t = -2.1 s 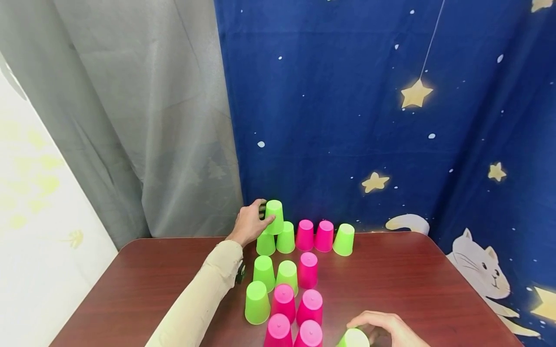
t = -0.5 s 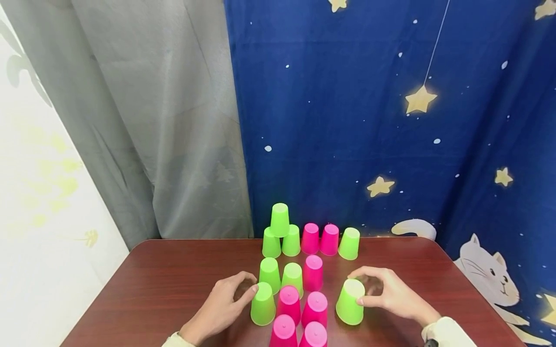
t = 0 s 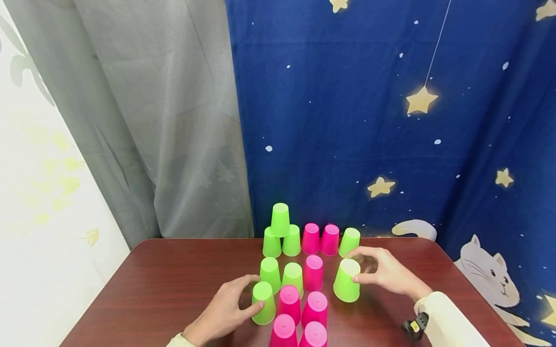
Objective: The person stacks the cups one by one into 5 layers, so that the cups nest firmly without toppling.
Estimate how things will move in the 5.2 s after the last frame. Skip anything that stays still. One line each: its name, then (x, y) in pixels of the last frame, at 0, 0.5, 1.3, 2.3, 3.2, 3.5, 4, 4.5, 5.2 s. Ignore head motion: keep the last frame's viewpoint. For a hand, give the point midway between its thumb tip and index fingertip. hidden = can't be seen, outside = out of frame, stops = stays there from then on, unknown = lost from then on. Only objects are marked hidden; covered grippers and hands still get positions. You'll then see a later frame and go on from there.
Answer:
green plastic cup: (347, 280) (342, 265) (328, 243) (310, 219) (302, 214) (301, 215) (309, 218) stops
right hand: (344, 270) (338, 257) (328, 238) (306, 216) (298, 209) (298, 209) (302, 208) (316, 215) (319, 258)

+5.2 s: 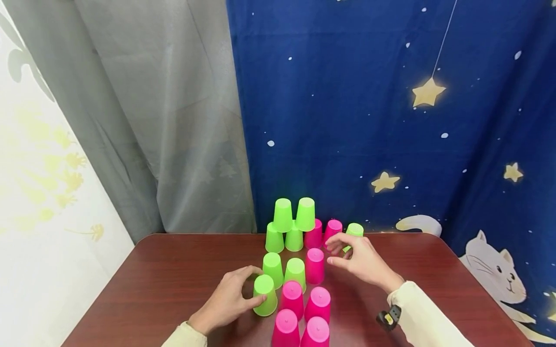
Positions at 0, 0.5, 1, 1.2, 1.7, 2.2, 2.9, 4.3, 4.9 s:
green plastic cup: (265, 295) (261, 280) (289, 249) (303, 235) (325, 216) stops
pink plastic cup: (318, 304) (318, 304) (318, 304) (318, 304) (318, 304) (318, 304) (318, 304) (322, 299) (336, 274)
left hand: (260, 287) (258, 272) (283, 242) (299, 228) (321, 208) (322, 204) (322, 203) (281, 240) (274, 298)
right hand: (322, 255) (314, 291) (315, 299) (315, 300) (314, 300) (313, 301) (313, 301) (318, 289) (332, 265)

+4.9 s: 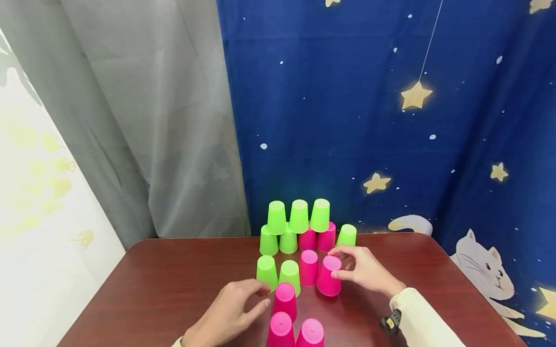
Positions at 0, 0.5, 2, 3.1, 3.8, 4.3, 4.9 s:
pink plastic cup: (329, 276) (335, 242) (342, 217) stops
pink plastic cup: (281, 332) (281, 332) (281, 332) (276, 329) (273, 318) (275, 303) (282, 253)
left hand: (267, 300) (275, 329) (279, 328) (273, 328) (271, 309) (271, 295) (279, 246)
right hand: (325, 266) (331, 234) (339, 207) (346, 212) (332, 249) (320, 283) (311, 322)

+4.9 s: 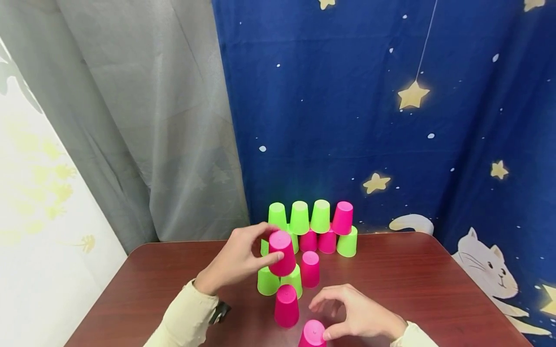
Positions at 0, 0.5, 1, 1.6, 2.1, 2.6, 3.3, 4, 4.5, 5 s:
pink plastic cup: (281, 254) (288, 213) (286, 197) stops
pink plastic cup: (313, 335) (313, 335) (313, 335) (313, 335) (313, 335) (311, 331) (315, 311) (319, 262) (316, 226) (312, 198)
left hand: (279, 247) (283, 204) (282, 188) (281, 185) (272, 189) (261, 210) (282, 279) (284, 297) stops
right hand: (312, 323) (309, 331) (308, 337) (307, 335) (306, 335) (306, 328) (310, 300) (315, 250) (312, 214) (308, 187)

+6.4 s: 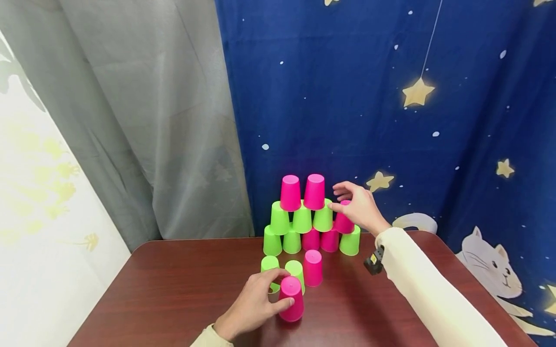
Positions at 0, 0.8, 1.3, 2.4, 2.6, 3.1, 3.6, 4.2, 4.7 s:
pink plastic cup: (291, 299) (305, 256) (330, 215) (336, 195) stops
left hand: (288, 290) (301, 247) (325, 203) (332, 185) (332, 185) (327, 186) (318, 181) (275, 217) (262, 258)
right hand: (327, 198) (312, 255) (311, 260) (311, 265) (310, 266) (308, 265) (310, 264) (306, 262) (307, 259)

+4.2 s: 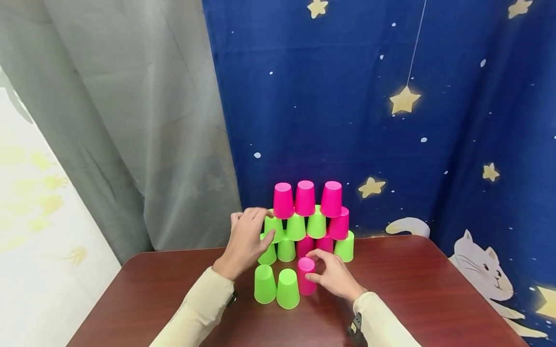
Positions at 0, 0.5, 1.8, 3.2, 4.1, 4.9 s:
pink plastic cup: (307, 276) (307, 274) (312, 234) (318, 172) stops
green plastic cup: (265, 283) (265, 283) (265, 283) (263, 285) (261, 261) (267, 228)
left hand: (268, 224) (255, 266) (259, 275) (260, 275) (257, 252) (263, 217)
right hand: (300, 269) (301, 266) (309, 224) (317, 159) (319, 158) (332, 166)

